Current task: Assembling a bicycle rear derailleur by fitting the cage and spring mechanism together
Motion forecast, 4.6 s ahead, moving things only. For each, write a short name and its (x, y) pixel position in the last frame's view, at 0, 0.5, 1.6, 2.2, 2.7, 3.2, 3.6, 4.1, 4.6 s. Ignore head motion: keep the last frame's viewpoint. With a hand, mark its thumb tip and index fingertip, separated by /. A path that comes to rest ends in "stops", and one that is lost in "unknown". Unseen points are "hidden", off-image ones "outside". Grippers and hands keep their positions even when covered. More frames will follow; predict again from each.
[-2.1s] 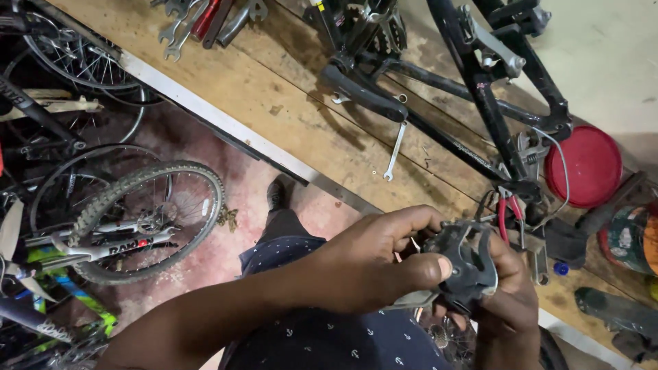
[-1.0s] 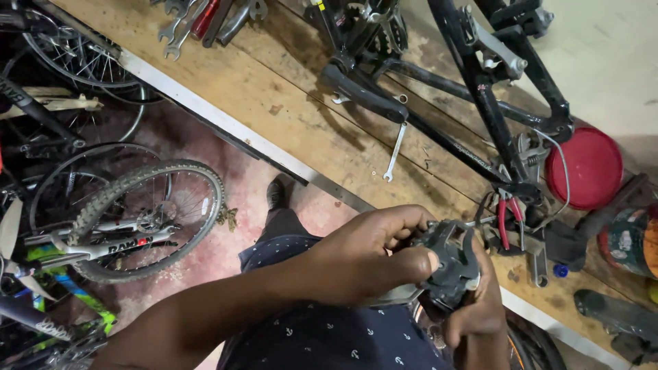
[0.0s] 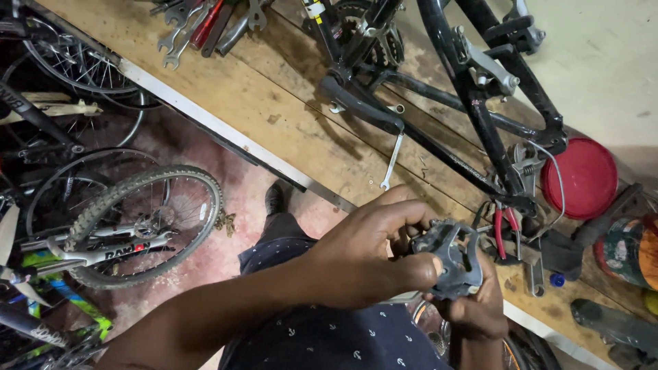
black rear derailleur: (446, 261) (443, 261) (428, 237) (440, 200) (391, 188) (381, 188) (385, 195) stops
folding hex key multi-tool: hidden hidden (450, 284) (451, 247) (415, 217) (396, 216) (395, 232) (390, 237) (386, 234)
left hand: (435, 265)/(434, 250) (430, 257)/(430, 243) (418, 223)/(426, 199) (418, 211)/(435, 182) (382, 191)/(388, 174) (372, 187)/(379, 174) (375, 193)/(382, 183) (370, 197)/(382, 188) (370, 197)/(381, 187)
right hand: (449, 306)/(432, 268) (457, 265)/(455, 282) (464, 287)/(457, 256) (462, 237)/(465, 227) (404, 205)/(410, 203) (377, 216)/(392, 202) (400, 208)/(385, 222) (397, 214)/(383, 228) (388, 230)/(384, 224)

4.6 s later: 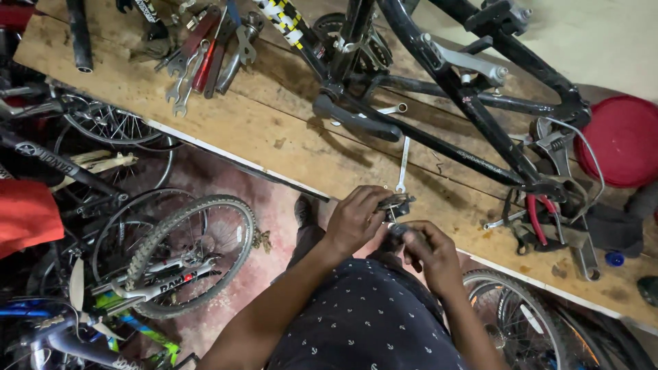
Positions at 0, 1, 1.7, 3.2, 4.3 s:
black rear derailleur: (395, 206) (396, 205) (394, 205) (393, 207) (410, 207)
folding hex key multi-tool: (407, 238) (413, 233) (413, 236) (411, 236) (438, 240)
left hand: (382, 206)/(390, 195) (383, 207)/(392, 196) (382, 207)/(387, 195) (372, 209)/(384, 197) (405, 213)/(408, 191)
right hand: (407, 234)/(403, 228) (395, 237)/(412, 231) (412, 223)/(407, 231) (413, 215)/(407, 219) (440, 228)/(425, 217)

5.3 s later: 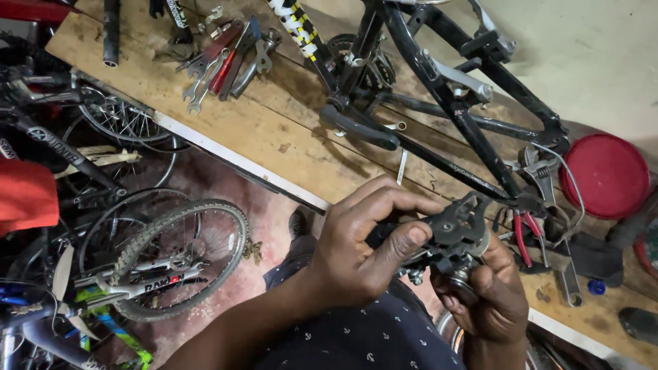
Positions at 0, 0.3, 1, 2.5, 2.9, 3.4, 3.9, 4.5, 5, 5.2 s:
black rear derailleur: (448, 236) (452, 243) (467, 253) (504, 270) (500, 276) (497, 279) (488, 280) (481, 283) (468, 274) (448, 249)
folding hex key multi-tool: (463, 286) (465, 293) (466, 307) hidden hidden hidden hidden hidden hidden (457, 306)
left hand: (423, 226)/(436, 207) (429, 236)/(440, 215) (428, 240)/(449, 234) (486, 297)/(490, 257) (474, 299)/(481, 260) (451, 286)/(468, 258) (441, 280)/(460, 262) (437, 291)/(455, 275) (430, 289)/(449, 269) (429, 276)/(443, 248)
right hand: (480, 270)/(450, 225) (482, 278)/(452, 230) (482, 300)/(470, 235) outside/(502, 338) (496, 293)/(502, 260) (535, 275)/(507, 266) (484, 286)/(496, 263) (470, 295)/(490, 276) (466, 292)/(477, 289) (459, 287)/(461, 279)

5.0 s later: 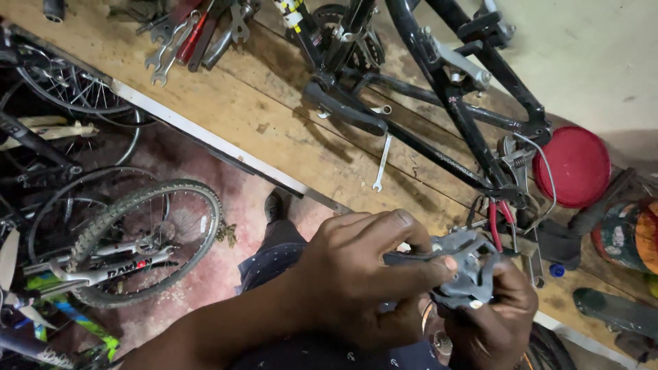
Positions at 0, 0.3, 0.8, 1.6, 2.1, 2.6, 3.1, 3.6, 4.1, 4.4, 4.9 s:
black rear derailleur: (461, 269) (449, 248) (437, 226) (384, 208) (372, 211) (369, 210) (370, 207) (369, 205) (372, 202) stops
folding hex key multi-tool: hidden (444, 298) (433, 281) (421, 254) (410, 247) (398, 254) (401, 244) (398, 251) (400, 243) (404, 245) (394, 237)
left hand: (428, 288)/(451, 270) (427, 275)/(443, 247) (423, 243)/(429, 217) (388, 206)/(391, 193) (380, 207)/(383, 195) (377, 205)/(378, 195) (374, 204)/(377, 192) (375, 203)/(378, 191) (376, 199)/(380, 187) stops
right hand: (453, 284)/(463, 281) (446, 279)/(448, 270) (435, 260)/(433, 258) (415, 261)/(409, 238) (433, 222)/(390, 237) (409, 225)/(390, 237) (394, 242)/(397, 239) (413, 230)/(395, 235) (417, 222)/(390, 243) (414, 227)/(397, 229) (411, 220)/(390, 245)

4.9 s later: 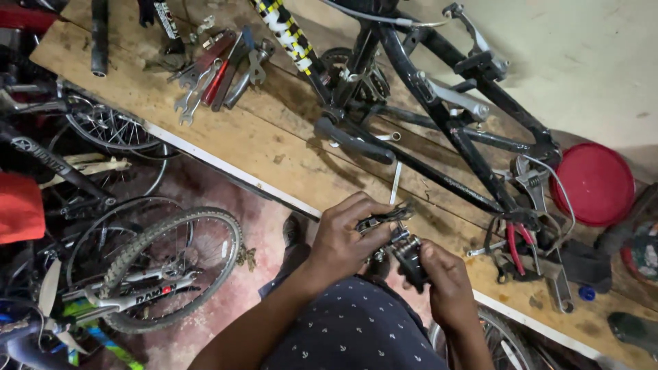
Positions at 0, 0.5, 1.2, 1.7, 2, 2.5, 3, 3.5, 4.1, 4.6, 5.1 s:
folding hex key multi-tool: (409, 259) (424, 267) (420, 270) (415, 267) (415, 277) (410, 281) (395, 241) (400, 238) (399, 242) (400, 246) (399, 249)
left hand: (390, 221)/(394, 210) (395, 223)/(395, 213) (391, 224)/(395, 212) (395, 229)/(397, 216) (392, 233)/(395, 221) (389, 235)/(391, 219) (379, 214)/(379, 204) (378, 215)/(380, 202) (377, 216)/(382, 205) (379, 219)/(382, 206) (379, 222)/(383, 210)
right hand: (425, 242)/(406, 267) (422, 270)/(415, 258) (437, 244)/(418, 266) (410, 270)/(414, 256) (429, 254)/(399, 282) (414, 261)/(409, 270) (380, 243)/(390, 233) (401, 226)/(393, 234) (407, 219)/(391, 237) (394, 232)/(403, 240) (392, 248)/(396, 247)

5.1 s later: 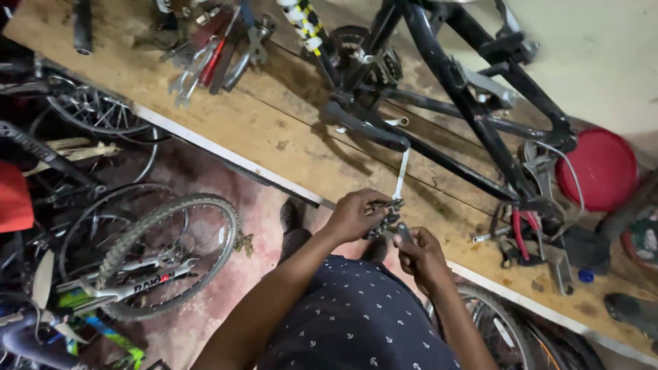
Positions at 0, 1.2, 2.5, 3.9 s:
black rear derailleur: (383, 217) (384, 216) (391, 210) (396, 212)
right hand: (398, 239)/(401, 238) (394, 233)/(405, 226) (410, 214)/(401, 226) (392, 240)/(408, 231)

